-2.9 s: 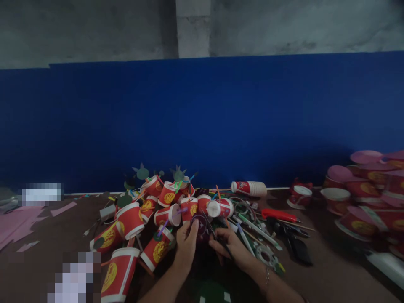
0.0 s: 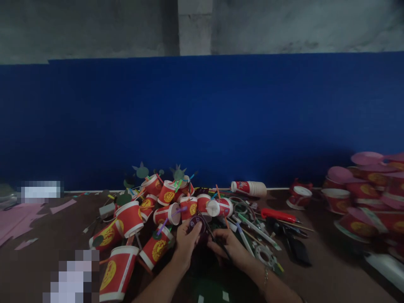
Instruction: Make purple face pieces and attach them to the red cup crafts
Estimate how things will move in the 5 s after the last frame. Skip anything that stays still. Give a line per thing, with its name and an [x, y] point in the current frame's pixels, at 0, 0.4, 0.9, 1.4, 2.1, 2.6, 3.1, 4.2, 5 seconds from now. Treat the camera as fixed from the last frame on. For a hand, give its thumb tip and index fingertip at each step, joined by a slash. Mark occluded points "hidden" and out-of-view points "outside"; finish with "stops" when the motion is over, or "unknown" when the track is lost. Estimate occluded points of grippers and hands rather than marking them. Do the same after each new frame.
black-handled scissors: [213, 237] [214, 237] [214, 237] [214, 237] [213, 237] [213, 238] [213, 238] [218, 232] [231, 224]
round purple piece: [198, 226] [198, 225] [198, 225] [198, 226] [199, 226] [199, 227] [199, 227] [199, 232] [203, 255]
left hand: [202, 222]/[200, 228] [202, 221]/[199, 228] [201, 221]/[200, 225] [201, 221]/[200, 224] [202, 220]/[201, 226] [202, 221]/[201, 227] [203, 223]/[201, 224] [205, 226]/[203, 229] [201, 247]/[212, 236]
right hand: [205, 246]/[211, 247] [205, 247]/[210, 246] [205, 246]/[212, 247] [205, 245]/[212, 246] [205, 246]/[213, 248] [206, 245]/[213, 247] [206, 248]/[213, 248] [210, 239]/[216, 241] [222, 218]/[223, 224]

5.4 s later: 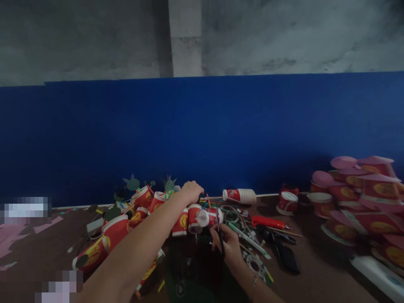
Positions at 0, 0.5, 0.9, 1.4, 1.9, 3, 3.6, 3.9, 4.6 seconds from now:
black-handled scissors: [219, 231] [219, 231] [221, 232] [214, 228] [205, 248] [205, 245] stops
curved dark purple sheet: [206, 256] [206, 256] [203, 232] [196, 236] [191, 233] [191, 233] [189, 234] stops
left hand: [197, 198]/[204, 196] [194, 186]/[197, 190] [197, 236]/[194, 236] [193, 236]/[191, 243] [188, 235]/[184, 233] [192, 236]/[193, 237] [190, 233]/[189, 243] stops
right hand: [209, 230]/[211, 234] [209, 229]/[211, 234] [212, 230]/[210, 228] [206, 236]/[204, 237] [196, 260]/[197, 259] [195, 252]/[200, 255] stops

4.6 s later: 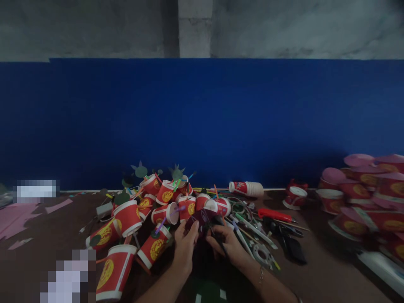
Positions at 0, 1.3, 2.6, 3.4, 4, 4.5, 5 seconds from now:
black-handled scissors: [212, 231] [214, 229] [213, 232] [220, 221] [220, 222] [209, 238] [209, 239]
curved dark purple sheet: [199, 222] [198, 221] [199, 223] [205, 227] [206, 222] [194, 212] [198, 214]
left hand: [199, 220]/[195, 230] [195, 219]/[188, 221] [197, 220]/[192, 224] [203, 225]/[202, 228] [209, 229]/[208, 224] [195, 220]/[195, 227] [200, 222]/[199, 230]
right hand: [203, 240]/[210, 241] [206, 236]/[213, 240] [204, 239]/[210, 242] [212, 226]/[213, 228] [212, 226]/[216, 232] [203, 247]/[205, 245] [201, 248]/[205, 248]

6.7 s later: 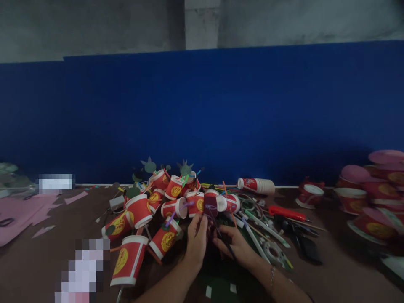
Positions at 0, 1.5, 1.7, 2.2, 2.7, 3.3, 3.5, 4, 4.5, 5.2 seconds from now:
black-handled scissors: [218, 233] [219, 232] [219, 232] [219, 233] [219, 235] [217, 235] [217, 232] [223, 225] [225, 223] [220, 232]
curved dark purple sheet: [210, 209] [214, 214] [214, 214] [216, 219] [217, 221] [219, 228] [223, 231] [217, 219] [213, 221] [208, 215]
left hand: [207, 218]/[207, 227] [211, 220]/[206, 231] [211, 219]/[207, 232] [212, 222]/[208, 232] [210, 222]/[210, 232] [213, 230]/[208, 223] [211, 236]/[213, 220] [212, 224]/[210, 221] [212, 223]/[207, 214] [205, 218]/[202, 222]
right hand: [210, 244]/[217, 246] [216, 246]/[221, 248] [216, 245]/[221, 247] [218, 245]/[220, 247] [217, 245]/[220, 248] [219, 247]/[216, 247] [218, 247]/[218, 250] [216, 235]/[219, 237] [218, 229]/[223, 233] [213, 240]/[216, 240]

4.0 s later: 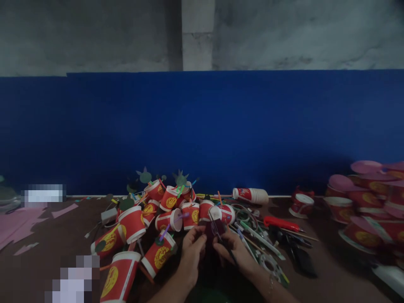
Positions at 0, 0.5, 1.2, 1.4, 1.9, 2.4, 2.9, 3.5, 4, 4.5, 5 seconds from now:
black-handled scissors: [218, 236] [220, 234] [216, 243] stops
curved dark purple sheet: [213, 230] [208, 232] [203, 226] [204, 227] [205, 227] [205, 229] [207, 228] [206, 230] stops
left hand: [208, 235]/[206, 232] [208, 233]/[202, 224] [201, 228]/[197, 233] [204, 229]/[202, 237] [204, 228]/[202, 236] [203, 228]/[203, 232] [203, 228]/[202, 235] [204, 227]/[203, 233] [205, 228]/[204, 234] [205, 229]/[203, 234] [202, 227]/[201, 228]
right hand: [211, 247]/[215, 249] [214, 240]/[218, 245] [208, 253]/[212, 252] [207, 254]/[210, 252] [207, 252]/[211, 253] [207, 251]/[214, 254] [207, 251]/[216, 254] [208, 251]/[216, 253] [207, 251]/[215, 253] [207, 252]/[214, 253] [209, 249]/[217, 253]

